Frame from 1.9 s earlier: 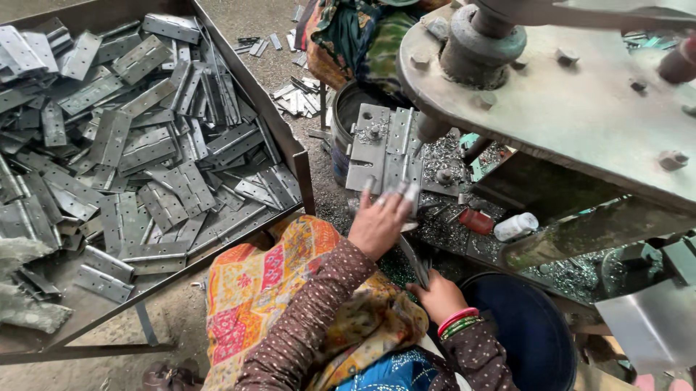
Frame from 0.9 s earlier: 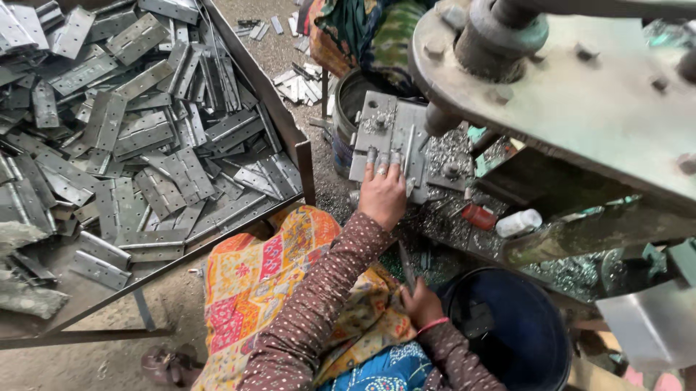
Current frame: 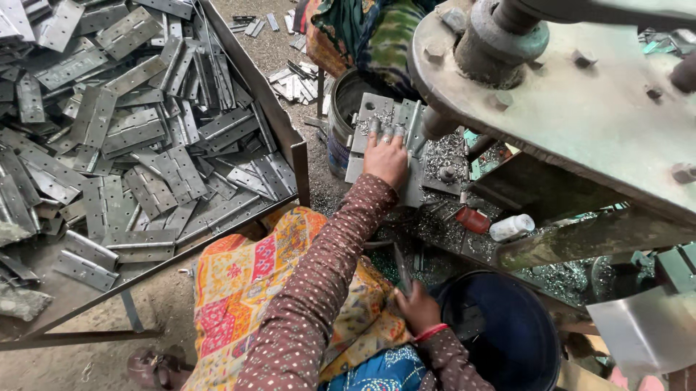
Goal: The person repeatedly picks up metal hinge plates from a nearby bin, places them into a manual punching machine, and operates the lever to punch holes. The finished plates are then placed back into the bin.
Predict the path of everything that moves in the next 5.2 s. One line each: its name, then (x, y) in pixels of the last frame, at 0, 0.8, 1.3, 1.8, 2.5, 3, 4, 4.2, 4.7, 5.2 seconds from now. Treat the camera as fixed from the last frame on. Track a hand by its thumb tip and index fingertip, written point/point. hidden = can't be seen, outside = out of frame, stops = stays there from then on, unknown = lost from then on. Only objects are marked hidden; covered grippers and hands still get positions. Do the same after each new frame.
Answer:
metal machine lever: (402, 269) (413, 261) (412, 259) (417, 256) (406, 270) (408, 269) (414, 273) (429, 262) (444, 266) (416, 264)
steel hinge plate: (408, 126) (408, 138) (405, 189) (390, 151) (406, 168) (407, 153) (417, 127) (407, 125) stops
steel hinge plate: (181, 174) (181, 174) (181, 174) (181, 174) (181, 174) (181, 174) (181, 174) (181, 174) (176, 175) (294, 152)
left hand: (402, 154)/(399, 154) (402, 167)/(398, 165) (410, 200)/(411, 191) (391, 165)/(367, 146) (395, 197)/(395, 184) (400, 185)/(398, 173) (411, 166)/(412, 162) (336, 165)/(327, 149) (204, 185)/(188, 174) (271, 166)/(269, 142)
right hand: (396, 287)/(410, 286) (408, 283)/(423, 281) (407, 278)/(420, 279) (409, 279)/(425, 279) (401, 290)/(413, 287) (403, 288)/(414, 287) (408, 291)/(418, 286) (426, 288)/(436, 294) (434, 291)/(445, 292) (414, 286)/(425, 285)

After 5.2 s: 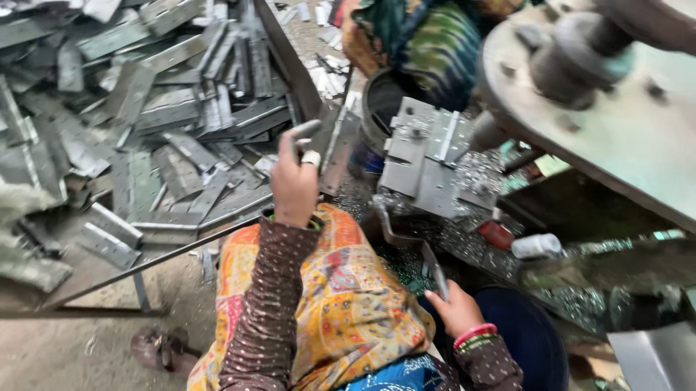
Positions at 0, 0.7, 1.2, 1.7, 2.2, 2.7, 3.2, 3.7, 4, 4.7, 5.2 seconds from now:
metal machine lever: (433, 269) (421, 275) (420, 273) (422, 273) (419, 280) (429, 272) (430, 274) (431, 274) (413, 281) (426, 276) (423, 276)
steel hinge plate: (335, 147) (439, 175) (442, 155) (448, 147) (447, 136) (441, 191) (454, 184) (442, 190) (438, 181) (444, 165) (443, 151)
left hand: (308, 158)/(309, 133) (432, 196)/(430, 178) (435, 180)/(430, 172) (443, 176)/(438, 173) (439, 161)/(435, 158) (431, 222)/(430, 206) (456, 206)/(452, 201) (441, 211)/(427, 193) (430, 203)/(426, 186) (433, 191)/(432, 176) (437, 176)/(433, 167)
right hand: (430, 292)/(440, 291) (416, 295)/(428, 296) (416, 295)/(431, 297) (419, 297)/(433, 297) (414, 298)/(425, 301) (423, 292)/(437, 291) (422, 293)/(433, 296) (425, 296)/(436, 293) (410, 295)/(421, 295) (423, 300)/(436, 298) (421, 296)/(436, 298)

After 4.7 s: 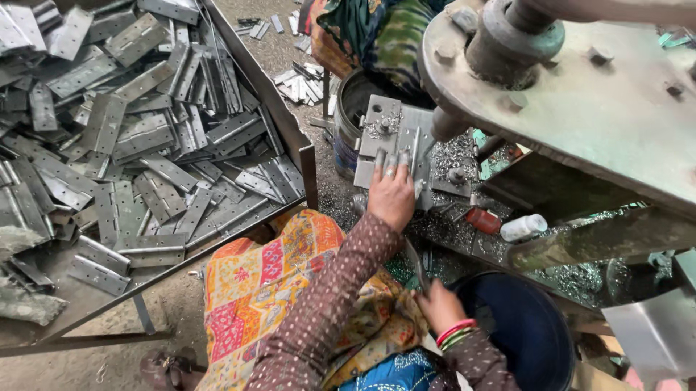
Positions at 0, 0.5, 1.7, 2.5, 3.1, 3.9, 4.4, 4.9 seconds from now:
metal machine lever: (416, 266) (413, 266) (437, 260) (431, 263) (426, 265) (420, 264) (425, 268) (422, 262)
steel hinge plate: (413, 153) (412, 140) (419, 127) stops
steel hinge plate: (169, 172) (169, 172) (169, 172) (168, 177) (272, 176) (419, 185) (415, 173) (414, 179)
left hand: (406, 180)/(404, 166) (410, 165)/(406, 158) (289, 175)/(270, 160) (177, 192)/(169, 186) (253, 197)/(248, 179) (431, 211)/(408, 186) (421, 212)/(415, 186) (408, 203)/(402, 176)
right hand: (415, 290)/(428, 286) (413, 287)/(428, 286) (434, 298)/(444, 299) unknown

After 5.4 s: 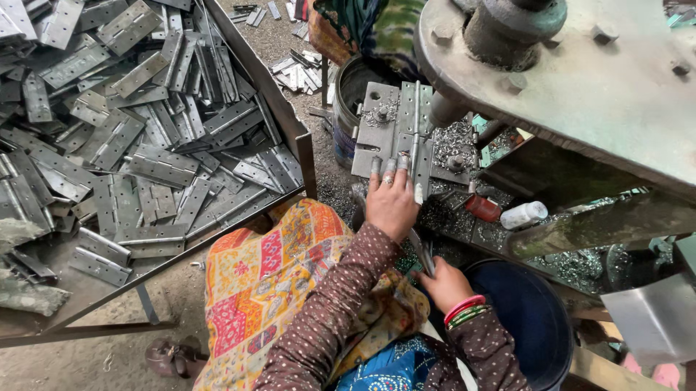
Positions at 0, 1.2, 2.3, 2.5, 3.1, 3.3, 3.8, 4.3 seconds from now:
metal machine lever: (422, 253) (410, 263) (410, 264) (414, 255) (418, 254) (419, 250) (408, 262) (414, 254)
steel hinge plate: (412, 161) (408, 146) (414, 122) (409, 125) (412, 151) (417, 192) (404, 174) (389, 160)
left hand: (408, 191)/(405, 177) (405, 174)/(400, 163) (404, 159)/(401, 154) (401, 160)/(398, 155) (403, 187)/(400, 181) (407, 222)/(408, 201) (387, 175)/(386, 164) (402, 178)/(371, 157)
right hand: (415, 274)/(432, 271) (407, 282)/(420, 276) (404, 284)/(415, 284) (412, 280)/(426, 278) (413, 279)/(428, 277) (412, 276)/(427, 274) (404, 283)/(418, 283) (408, 279)/(423, 274)

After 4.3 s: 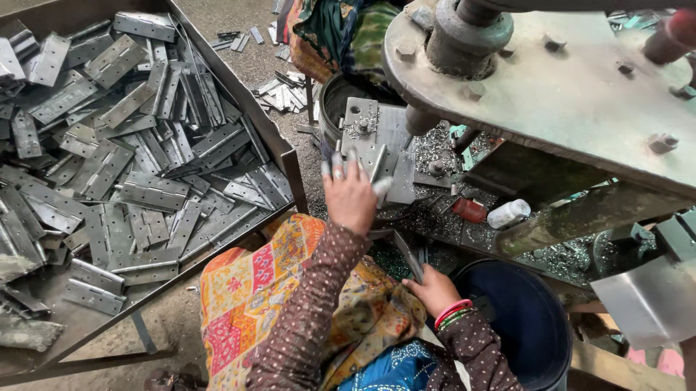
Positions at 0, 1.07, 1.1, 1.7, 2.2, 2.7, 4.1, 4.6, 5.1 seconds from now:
metal machine lever: (409, 257) (405, 265) (404, 266) (413, 260) (417, 258) (425, 267) (450, 271) (450, 271) (442, 267)
steel hinge plate: (376, 166) (395, 165) (396, 167) (397, 151) (398, 132) (391, 135) stops
steel hinge plate: (152, 191) (152, 191) (152, 191) (152, 191) (152, 191) (152, 191) (145, 201) (169, 207) (185, 198)
left hand: (391, 183)/(360, 165) (389, 195)/(390, 183) (390, 194)/(390, 181) (395, 180)/(393, 172) (397, 164)/(395, 164) (358, 174)/(358, 156) (164, 199)/(146, 182) (198, 217)/(189, 194) (209, 197)/(212, 186)
right hand: (405, 282)/(419, 277) (399, 288)/(411, 280) (403, 287)/(414, 280) (415, 285)/(428, 277) (415, 283)/(427, 280) (417, 290)/(426, 291) (436, 294)/(446, 292) (440, 295)/(448, 293) (433, 291)/(443, 289)

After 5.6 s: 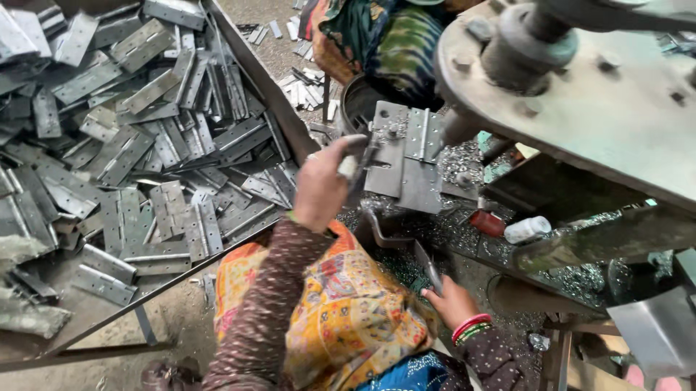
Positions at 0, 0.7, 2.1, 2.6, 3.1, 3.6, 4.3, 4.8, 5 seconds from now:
metal machine lever: (428, 268) (417, 270) (427, 266) (429, 262) (427, 263) (428, 262) (418, 276) (418, 281) (424, 273)
steel hinge plate: (359, 174) (421, 175) (425, 135) (427, 155) (448, 187) (406, 169) (428, 177) (427, 169) (428, 151)
left hand: (348, 166)/(350, 140) (416, 194)/(410, 180) (425, 167)/(413, 160) (424, 190)/(416, 176) (420, 198)/(415, 190) (402, 196)/(382, 178) (414, 205)/(413, 194) (415, 206)/(412, 197) (420, 187)/(416, 178)
right hand: (424, 290)/(438, 289) (417, 292)/(429, 288) (424, 291)/(438, 290) (425, 285)/(441, 285) (420, 284)/(439, 285) (420, 287)/(440, 288) (417, 294)/(428, 290) (415, 298)/(426, 299) (421, 296)/(433, 295)

